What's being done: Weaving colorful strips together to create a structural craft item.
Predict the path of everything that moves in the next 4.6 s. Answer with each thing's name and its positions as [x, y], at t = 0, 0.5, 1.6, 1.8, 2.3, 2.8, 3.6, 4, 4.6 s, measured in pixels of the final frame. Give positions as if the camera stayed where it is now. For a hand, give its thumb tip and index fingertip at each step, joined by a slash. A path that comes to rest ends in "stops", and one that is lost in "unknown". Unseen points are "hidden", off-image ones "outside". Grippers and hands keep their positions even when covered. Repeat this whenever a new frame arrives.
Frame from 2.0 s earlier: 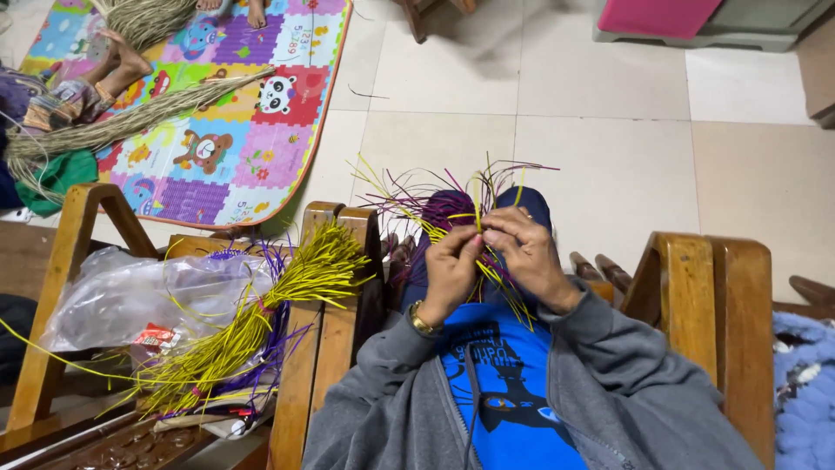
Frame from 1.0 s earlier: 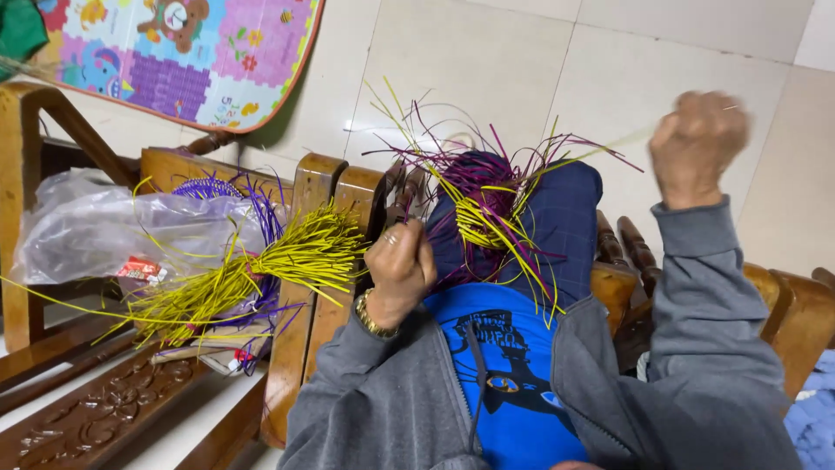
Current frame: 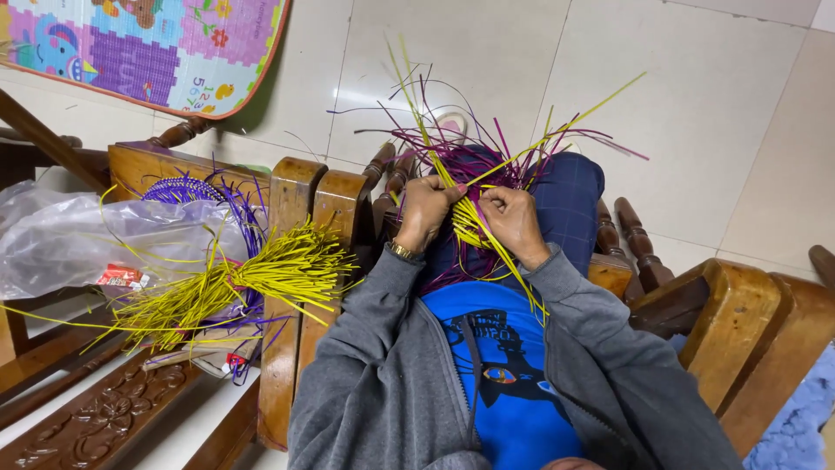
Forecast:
long yellow strip: [551, 134] [554, 137] [539, 108] [549, 198] hidden hidden [553, 206] [562, 241] [567, 234]
left hand: [468, 187]/[463, 187] [464, 196]/[461, 196] [455, 191]/[457, 210] [451, 190]/[451, 207] [453, 195]/[452, 205] [453, 189]/[451, 193] [467, 189]/[463, 201] [450, 186]/[442, 189] [437, 181]/[447, 172]
right hand: [481, 202]/[477, 199] [475, 214]/[465, 212] [478, 188]/[481, 188] [486, 211]/[483, 210] [472, 204]/[472, 204] [461, 208]/[459, 207] [664, 161]/[721, 149] [480, 200]/[474, 196] [482, 201]/[477, 201]

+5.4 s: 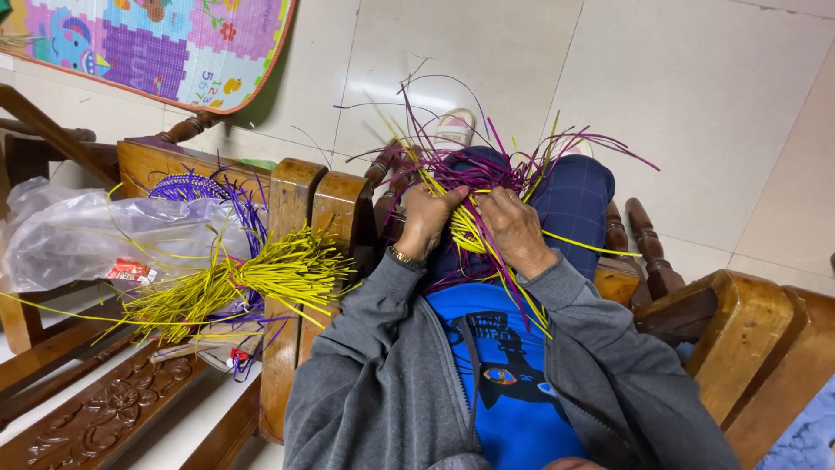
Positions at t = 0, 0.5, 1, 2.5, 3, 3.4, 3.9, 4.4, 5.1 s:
long yellow strip: [568, 240] [570, 230] [569, 241] [572, 232] [563, 244] [570, 248] [489, 189] [374, 194] [360, 164]
left hand: [474, 181]/[463, 188] [471, 195]/[472, 194] [472, 199]/[473, 194] [468, 195]/[468, 204] [472, 191]/[468, 198] [462, 200]/[462, 205] [466, 204]/[466, 205] [465, 200]/[467, 203] [465, 196]/[465, 200]
right hand: [480, 208]/[481, 205] [481, 201]/[477, 198] [478, 200]/[471, 189] [483, 200]/[481, 203] [482, 203]/[478, 206] [484, 207]/[478, 212] [494, 208]/[470, 194] [476, 204]/[483, 202] [484, 214]/[481, 207]

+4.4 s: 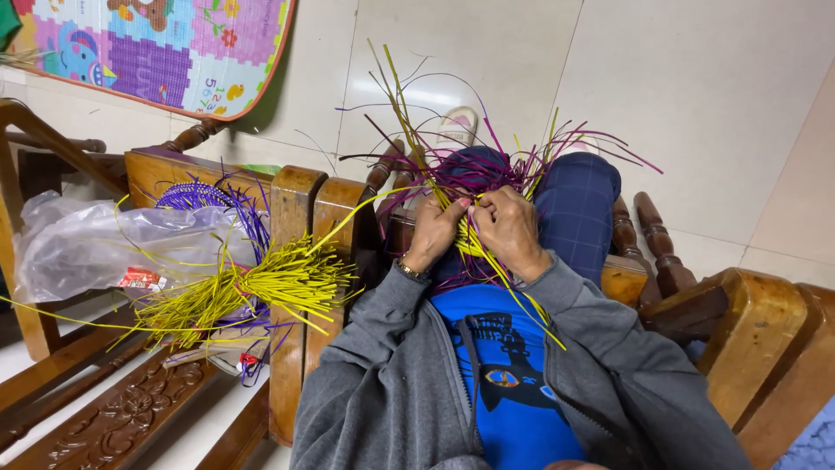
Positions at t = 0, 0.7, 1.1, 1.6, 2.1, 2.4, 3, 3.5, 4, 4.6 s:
long yellow strip: [372, 198] [357, 168] [373, 198] [374, 194] [368, 186] [374, 204] [404, 233] [378, 201] [410, 176] [453, 143]
right hand: [475, 206]/[482, 204] [484, 216]/[479, 208] [482, 228]/[478, 215] [485, 203]/[485, 190] [474, 207]/[473, 197] [476, 195]/[467, 187] [476, 199]/[466, 197] [479, 191]/[464, 178] [488, 190]/[468, 172] [487, 201]/[477, 200]

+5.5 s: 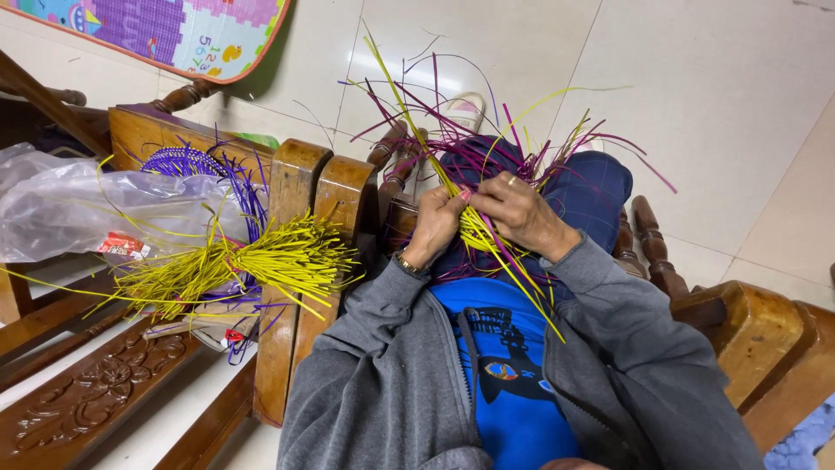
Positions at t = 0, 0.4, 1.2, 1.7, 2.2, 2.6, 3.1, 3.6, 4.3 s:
long yellow strip: [509, 124] [501, 110] [512, 101] [501, 108] [493, 103] [477, 108] [512, 91] [490, 108] [503, 96]
left hand: [467, 191]/[473, 199] [464, 196]/[461, 208] [465, 184]/[468, 202] [456, 204]/[458, 216] [450, 211]/[458, 213] [460, 214]/[465, 214] [456, 207]/[463, 206] [461, 200]/[466, 194] [460, 200]/[464, 196]
right hand: [483, 196]/[468, 196] [472, 191]/[465, 183] [478, 220]/[481, 201] [473, 197]/[457, 189] [458, 208]/[448, 202] [469, 220]/[458, 217] [469, 212]/[455, 200] [471, 192]/[462, 184] [471, 189]/[467, 184]

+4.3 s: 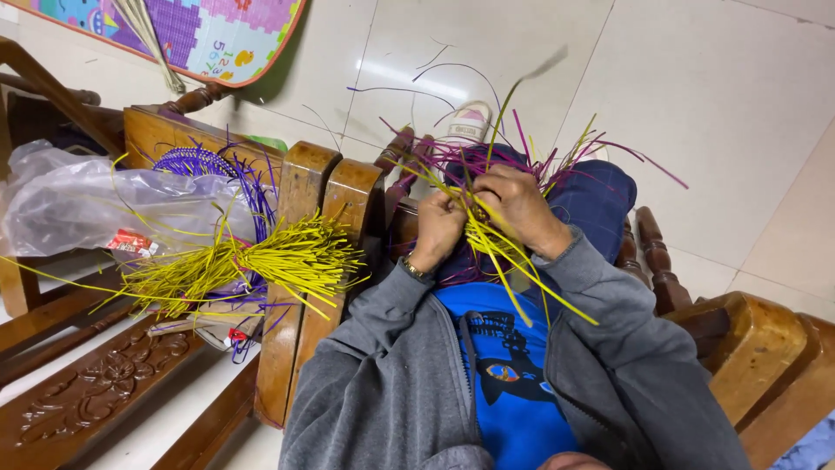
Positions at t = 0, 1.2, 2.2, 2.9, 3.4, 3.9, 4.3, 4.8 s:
long yellow strip: hidden hidden hidden hidden hidden [446, 302] [583, 275] [466, 286]
left hand: [463, 203]/[467, 199] [469, 191]/[474, 188] [449, 252]/[434, 221] [431, 325]/[436, 311] [392, 344]/[393, 328] [397, 327]/[404, 317] [392, 268]/[401, 260] [455, 284]/[469, 285]
right hand: [474, 192]/[470, 186] [465, 248]/[480, 228] [470, 252]/[482, 234] [300, 257]/[300, 259] [318, 268]/[326, 271] [536, 278]/[524, 281] [619, 269]/[617, 265] [482, 287]/[469, 279]

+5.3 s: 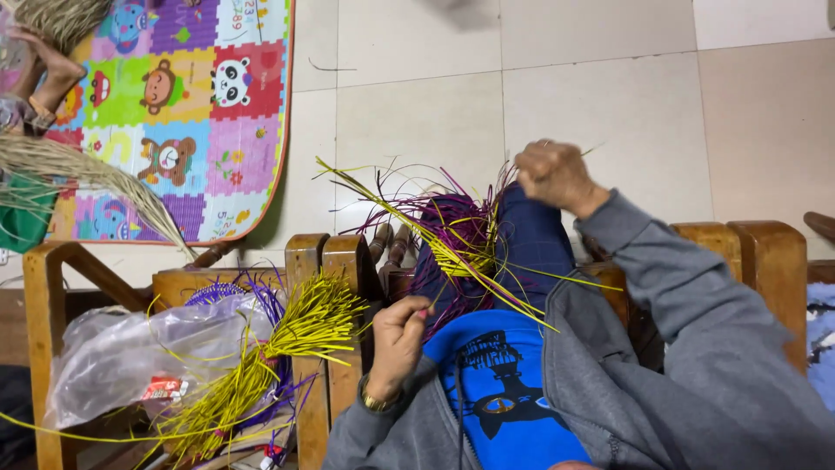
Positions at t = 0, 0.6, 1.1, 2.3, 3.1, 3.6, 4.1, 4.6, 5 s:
long yellow strip: [522, 268] [425, 141] [416, 231] [494, 199] [495, 185] [501, 186] [499, 174] [503, 170] [551, 259]
left hand: [421, 310]/[434, 312] [397, 243]/[399, 238] [383, 218]/[389, 218] [424, 243]/[422, 245] [442, 229]/[437, 228] [445, 222]/[446, 222] [440, 233]/[445, 233] stops
right hand: [526, 169]/[530, 177] [513, 150]/[503, 153] [437, 226]/[432, 227] [460, 240]/[452, 239] [450, 231]/[447, 234] [449, 232]/[447, 233] [447, 229]/[444, 227] [455, 216]/[455, 211] [450, 244]/[448, 249]

